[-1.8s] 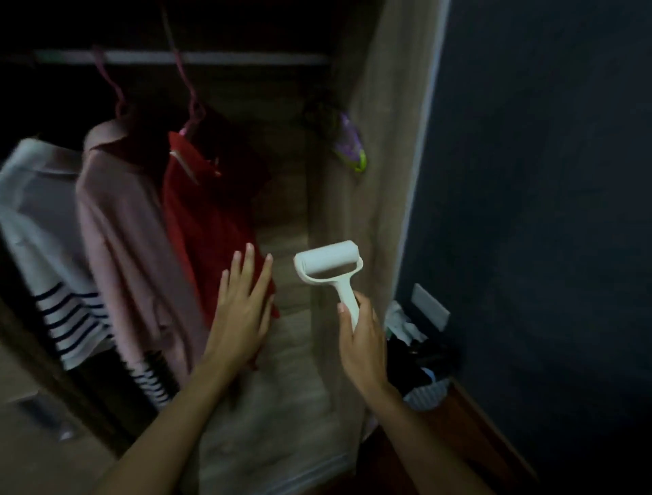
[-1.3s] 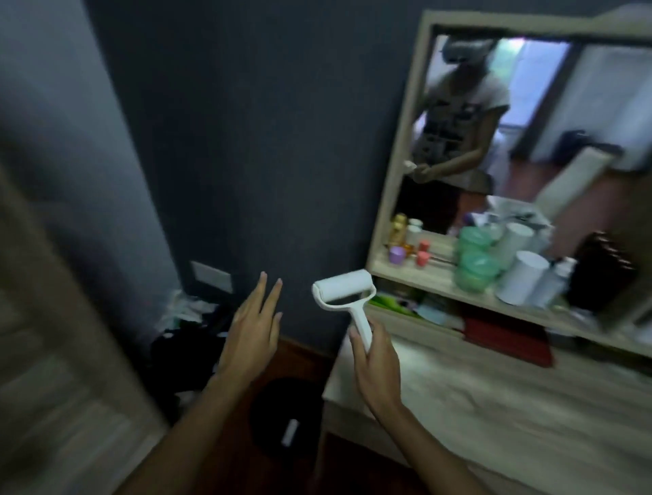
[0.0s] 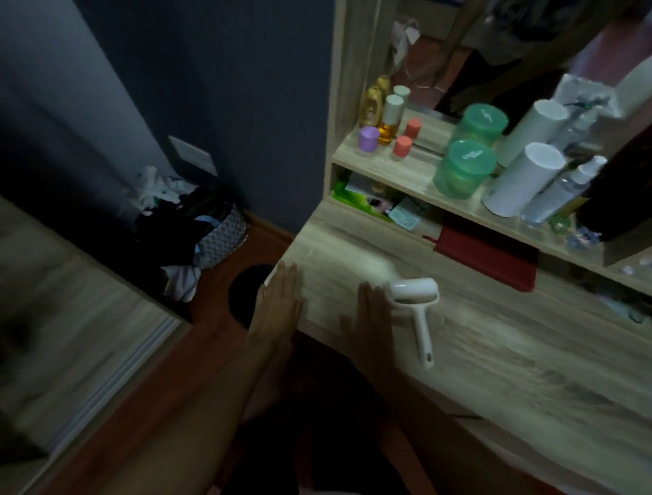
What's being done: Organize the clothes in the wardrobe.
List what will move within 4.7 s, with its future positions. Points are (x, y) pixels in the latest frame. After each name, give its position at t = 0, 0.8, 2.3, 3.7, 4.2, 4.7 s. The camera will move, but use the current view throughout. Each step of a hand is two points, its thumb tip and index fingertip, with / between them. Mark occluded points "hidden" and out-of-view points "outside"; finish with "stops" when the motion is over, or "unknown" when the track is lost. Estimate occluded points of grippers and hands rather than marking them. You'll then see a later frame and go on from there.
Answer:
left hand: (302, 292)/(290, 261) outside unknown
right hand: (344, 316)/(362, 291) outside unknown

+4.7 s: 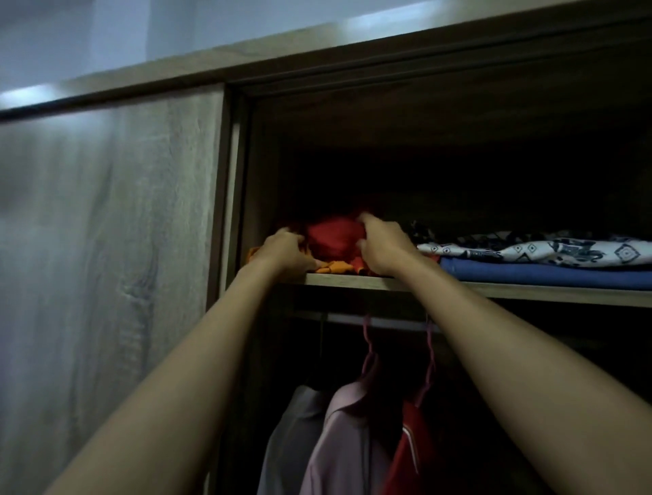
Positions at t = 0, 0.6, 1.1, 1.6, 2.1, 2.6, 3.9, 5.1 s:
red polo shirt with yellow trim: (336, 240) (384, 183) (497, 231) outside outside outside outside outside
left hand: (323, 261)/(304, 233) (305, 226)/(286, 188) (418, 261)/(421, 238) (510, 398)/(491, 399) (385, 427)/(412, 452) (230, 352)/(249, 351) (399, 467)/(424, 464) (384, 442)/(370, 430)
right hand: (361, 239)/(357, 220) (437, 204)/(440, 178) (467, 276)/(447, 273) (569, 424)/(502, 436) (562, 460)/(535, 493) (503, 450)/(507, 468) outside outside

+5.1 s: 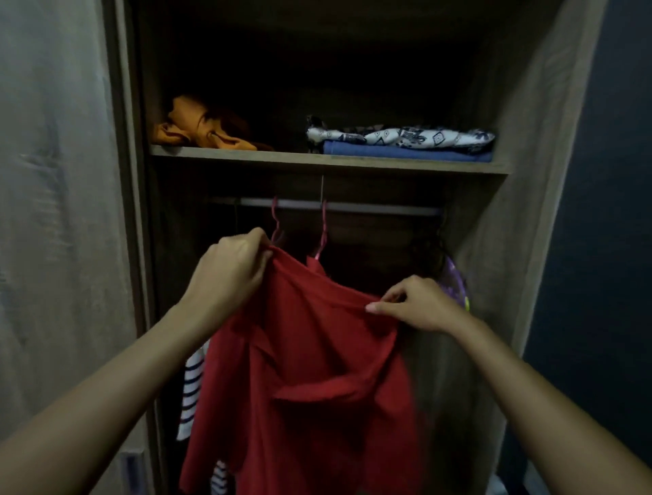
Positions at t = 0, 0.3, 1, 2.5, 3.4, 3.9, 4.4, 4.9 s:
red polo shirt with yellow trim: (311, 383) (295, 366) (293, 347) (204, 410) (247, 440) (306, 470) (310, 449) (310, 433)
purple plastic hanger: (454, 281) hidden hidden (333, 299) (284, 334) (303, 375) (338, 329) (326, 318)
left hand: (271, 250)/(263, 247) (314, 254)/(300, 258) (291, 269)/(285, 270) (242, 276)/(250, 277) (196, 284)/(204, 286) (270, 317)/(273, 313) (251, 328)/(254, 326) (236, 327)/(245, 322)
right hand: (367, 308)/(380, 314) (422, 274)/(431, 268) (424, 250)/(426, 241) (348, 263)/(350, 282) (311, 317)/(320, 336) (297, 366)/(315, 368) (368, 358)/(364, 318) (381, 340)/(374, 307)

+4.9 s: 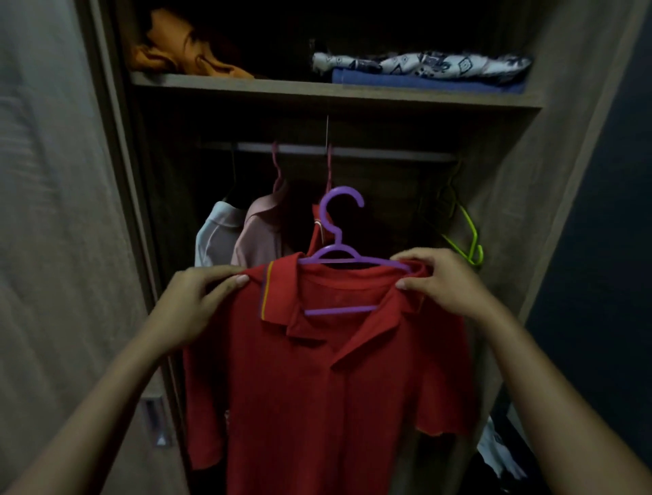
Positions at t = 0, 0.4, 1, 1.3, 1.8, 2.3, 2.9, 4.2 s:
red polo shirt with white trim: (318, 230) (318, 230) (311, 312) (311, 304) (305, 329) (326, 269) stops
red polo shirt with yellow trim: (326, 378) (341, 388) (356, 317) (357, 286) (359, 293) (372, 313) stops
purple plastic hanger: (339, 267) (388, 266) (384, 191) (371, 165) (371, 157) stops
orange shirt: (181, 51) (181, 51) (181, 51) (181, 51) (181, 51) (181, 51) (204, 59) (241, 385)
left hand: (246, 278)/(254, 273) (311, 286)/(317, 280) (322, 235)/(318, 202) (308, 234)/(317, 194) (301, 256)/(306, 207) (294, 220)/(291, 177) (212, 51)/(169, 8) (221, 342)/(211, 306)
right hand: (394, 289)/(388, 257) (334, 262)/(322, 283) (361, 227)/(351, 225) (356, 190)/(349, 202) (364, 220)/(377, 199) (331, 192)/(356, 153) (226, 76)/(225, 64) (265, 327)/(250, 345)

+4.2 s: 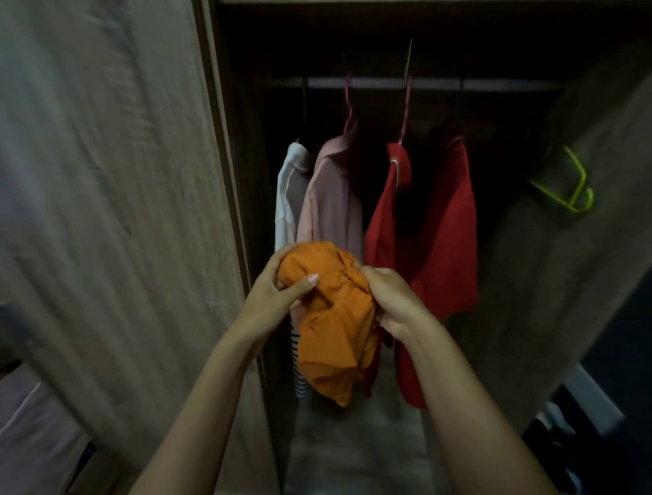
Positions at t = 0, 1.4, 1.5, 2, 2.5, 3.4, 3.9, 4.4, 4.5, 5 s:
orange shirt: (334, 316) (402, 263) (409, 265) (457, 287) (363, 354) (369, 315) (408, 323) (446, 291) (456, 302) (417, 244)
left hand: (316, 275)/(301, 243) (413, 335)/(372, 268) (415, 351)/(374, 284) (389, 295)/(398, 289) (387, 226)/(396, 233) (348, 198)/(359, 203) (411, 213)/(419, 230) (361, 233)/(375, 224) (356, 223)/(367, 223) (424, 115)/(433, 127)
right hand: (351, 266)/(338, 281) (464, 181)/(452, 164) (455, 166)/(444, 159) (527, 176)/(527, 153) (406, 267)/(395, 215) (396, 254)/(380, 265) (407, 232)/(384, 229) (511, 152)/(505, 147) (527, 169)/(524, 167) (529, 141)/(557, 132)

